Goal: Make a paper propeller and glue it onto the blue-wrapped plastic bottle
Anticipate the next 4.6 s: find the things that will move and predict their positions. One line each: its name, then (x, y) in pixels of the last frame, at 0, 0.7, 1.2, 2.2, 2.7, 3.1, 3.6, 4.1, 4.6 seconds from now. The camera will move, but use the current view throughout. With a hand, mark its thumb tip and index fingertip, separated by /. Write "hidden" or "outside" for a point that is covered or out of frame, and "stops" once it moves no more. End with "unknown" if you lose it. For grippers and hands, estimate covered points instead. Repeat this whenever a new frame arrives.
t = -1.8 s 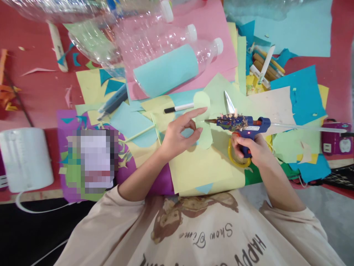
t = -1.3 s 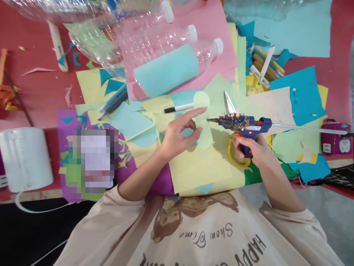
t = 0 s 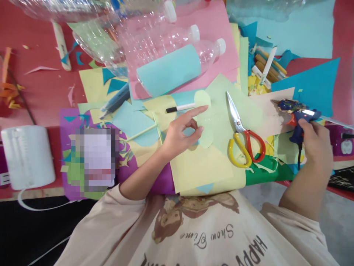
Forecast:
light green paper propeller cutout: (204, 119) (202, 118) (198, 110) (208, 121) (208, 122) (209, 122) (209, 121) (209, 122) (210, 118)
left hand: (201, 128)/(209, 108) (204, 126)/(204, 104) (195, 120)/(193, 98) (198, 127)/(214, 112) (199, 127)/(214, 114) (198, 127)/(213, 114) (198, 128)/(214, 114) (198, 128)/(215, 115) (190, 118)/(195, 108)
right hand: (295, 121)/(298, 130) (209, 136)/(214, 142) (213, 118)/(223, 128) (207, 130)/(218, 138) (207, 128)/(218, 138) (208, 126)/(219, 136) (209, 125)/(221, 135) (209, 124)/(219, 135) (214, 119)/(220, 128)

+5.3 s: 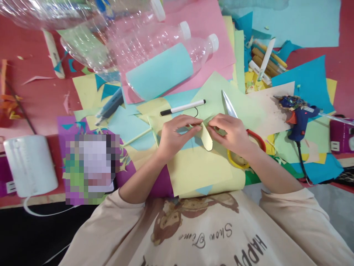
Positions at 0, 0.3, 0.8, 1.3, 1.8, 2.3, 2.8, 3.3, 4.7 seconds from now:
light green paper propeller cutout: (205, 133) (206, 133) (205, 133) (202, 124) (201, 132) (202, 131) (201, 132) (199, 133) (202, 131)
left hand: (201, 127)/(203, 123) (201, 128)/(202, 127) (199, 126)/(200, 125) (192, 120)/(187, 114) (196, 127)/(195, 117) (200, 129)/(200, 132) (201, 130)/(199, 133) (202, 131)/(200, 134) (199, 127)/(198, 131)
right hand: (209, 127)/(209, 132) (209, 128)/(207, 132) (208, 129)/(208, 132) (210, 124)/(209, 122) (203, 133)/(203, 126) (204, 132)/(207, 133) (206, 131)/(206, 134) (205, 133)/(205, 136) (207, 128)/(208, 128)

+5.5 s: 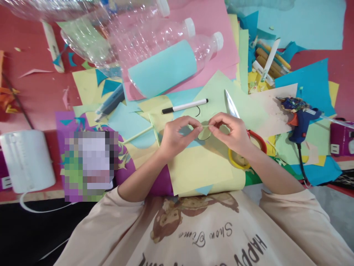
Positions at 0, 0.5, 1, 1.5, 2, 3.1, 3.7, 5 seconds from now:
light green paper propeller cutout: (205, 131) (205, 130) (204, 131) (197, 128) (198, 136) (179, 138) (158, 136) (158, 136)
scissors with yellow and red handles: (240, 131) (240, 131) (240, 131) (240, 131) (240, 131) (240, 131) (240, 130) (276, 135)
light green paper sheet: (220, 103) (220, 103) (220, 103) (220, 103) (220, 103) (220, 103) (220, 103) (217, 117)
left hand: (201, 127)/(201, 130) (202, 127)/(202, 127) (206, 130)/(199, 110) (197, 121)/(189, 105) (202, 127)/(201, 118) (181, 126)/(186, 126) (207, 140)/(216, 127) (212, 140)/(221, 137)
right hand: (209, 127)/(210, 131) (211, 126)/(212, 129) (207, 128)/(209, 132) (215, 118)/(216, 123) (207, 129)/(207, 109) (223, 113)/(222, 109) (239, 147)/(248, 130) (273, 151)/(283, 135)

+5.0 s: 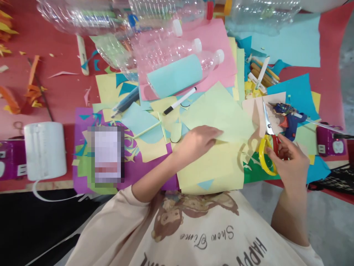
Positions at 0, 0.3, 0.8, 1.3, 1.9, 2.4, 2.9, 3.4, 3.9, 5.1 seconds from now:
scissors with yellow and red handles: (269, 134) (263, 136) (260, 136) stops
light green paper sheet: (218, 115) (219, 92) (214, 154) (211, 154) (211, 151) (212, 152) (212, 151) (211, 154) stops
left hand: (214, 136)/(222, 134) (190, 115)/(204, 110) (186, 163)/(203, 170) (202, 149)/(205, 141) (198, 146)/(191, 149) (206, 152)/(207, 136) (207, 163)/(214, 155) (207, 155)/(212, 146) (210, 162)/(208, 141) (210, 161)/(209, 140)
right hand: (267, 148)/(276, 134) (261, 149)/(269, 137) (262, 141)/(261, 144) (218, 145)/(215, 148) (226, 133)/(218, 128) (214, 133)/(207, 124) (215, 132)/(210, 122) (216, 143)/(209, 133) (215, 147)/(206, 139) (215, 149)/(208, 137)

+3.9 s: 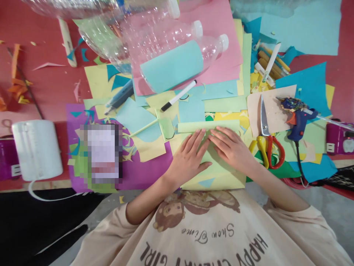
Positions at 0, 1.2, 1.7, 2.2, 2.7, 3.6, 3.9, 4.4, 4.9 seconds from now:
left hand: (211, 161)/(209, 139) (211, 160)/(210, 138) (211, 160)/(211, 138) (204, 157)/(206, 136) (204, 156)/(206, 140) (205, 156)/(203, 138) (203, 149)/(203, 131) (201, 146)/(203, 131) (201, 147)/(203, 131)
right hand: (216, 146)/(207, 137) (216, 148)/(209, 135) (216, 148)/(208, 135) (209, 150)/(204, 134) (211, 149)/(206, 137) (211, 150)/(205, 137) (211, 150)/(206, 138) (211, 142)/(204, 129) (211, 135)/(201, 122)

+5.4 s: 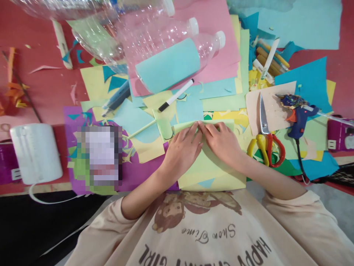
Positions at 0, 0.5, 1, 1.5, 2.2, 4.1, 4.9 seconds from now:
scissors with yellow and red handles: (265, 132) (265, 132) (265, 132) (265, 132) (265, 132) (292, 136) (244, 153)
light green paper sheet: (206, 150) (206, 150) (206, 150) (206, 150) (206, 150) (183, 70) (175, 65)
left hand: (199, 142)/(201, 130) (201, 142)/(201, 132) (201, 142)/(201, 130) (194, 142)/(193, 130) (184, 144)/(188, 130) (181, 110)/(176, 100) (177, 108)/(172, 99)
right hand: (210, 135)/(199, 123) (210, 133)/(200, 122) (217, 132)/(209, 119) (227, 131)/(224, 117) (225, 132)/(231, 117) (278, 149)/(279, 132) (249, 171)/(235, 155)

